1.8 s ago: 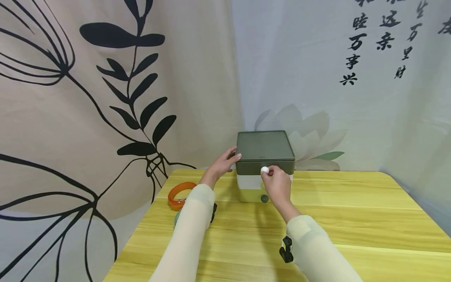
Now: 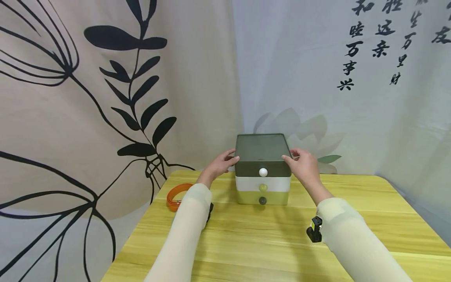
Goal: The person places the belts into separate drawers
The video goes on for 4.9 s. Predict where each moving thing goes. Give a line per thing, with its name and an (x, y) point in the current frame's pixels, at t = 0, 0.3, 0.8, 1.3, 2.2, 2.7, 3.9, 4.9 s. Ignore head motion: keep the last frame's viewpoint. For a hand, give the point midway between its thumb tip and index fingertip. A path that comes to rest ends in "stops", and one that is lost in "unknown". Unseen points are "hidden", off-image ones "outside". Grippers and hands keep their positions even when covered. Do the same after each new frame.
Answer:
left hand: (233, 153) (233, 154) (230, 157) (224, 162) (229, 178) (241, 185) (260, 187) (261, 188)

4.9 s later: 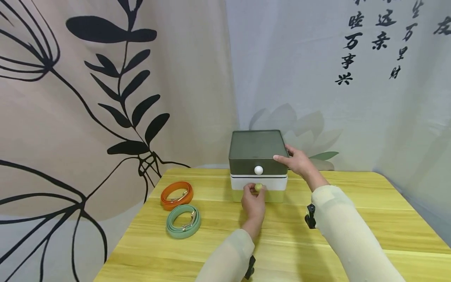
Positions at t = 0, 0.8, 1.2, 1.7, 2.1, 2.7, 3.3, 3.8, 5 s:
white drawer with yellow knob: (259, 183) (260, 186) (260, 188) (260, 190) (261, 191) (261, 193) stops
left hand: (256, 186) (258, 193) (258, 195) (258, 200) (259, 203) (259, 208) (260, 212) (260, 213) (236, 196)

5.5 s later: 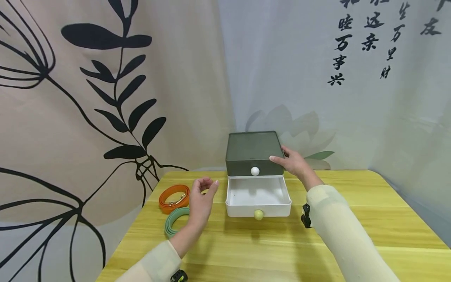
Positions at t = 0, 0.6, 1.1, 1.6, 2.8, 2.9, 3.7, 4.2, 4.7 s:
left hand: (211, 181) (193, 178) (180, 186) (169, 198) (172, 223) (173, 225) (172, 232) stops

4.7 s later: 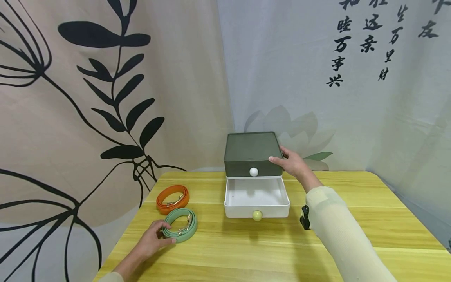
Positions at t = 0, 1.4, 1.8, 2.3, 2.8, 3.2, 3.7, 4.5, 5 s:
coiled green belt: (180, 225) (182, 221) (182, 212) (191, 200) (199, 190) (209, 186) (222, 186) (244, 190) (250, 192)
left hand: (169, 234) (171, 229) (171, 221) (179, 209) (186, 200) (196, 195) (209, 194) (230, 197) (237, 199)

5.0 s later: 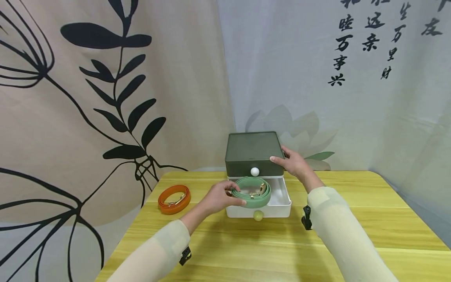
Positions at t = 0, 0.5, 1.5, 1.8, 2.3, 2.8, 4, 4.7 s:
left hand: (238, 198) (242, 198) (246, 197) (247, 197) (244, 190) (243, 186) (246, 189) (248, 198)

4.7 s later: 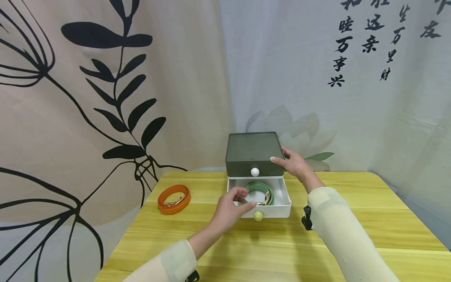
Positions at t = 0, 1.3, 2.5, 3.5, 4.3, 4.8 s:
left hand: (248, 198) (251, 217) (254, 217) (253, 212) (252, 205) (252, 201)

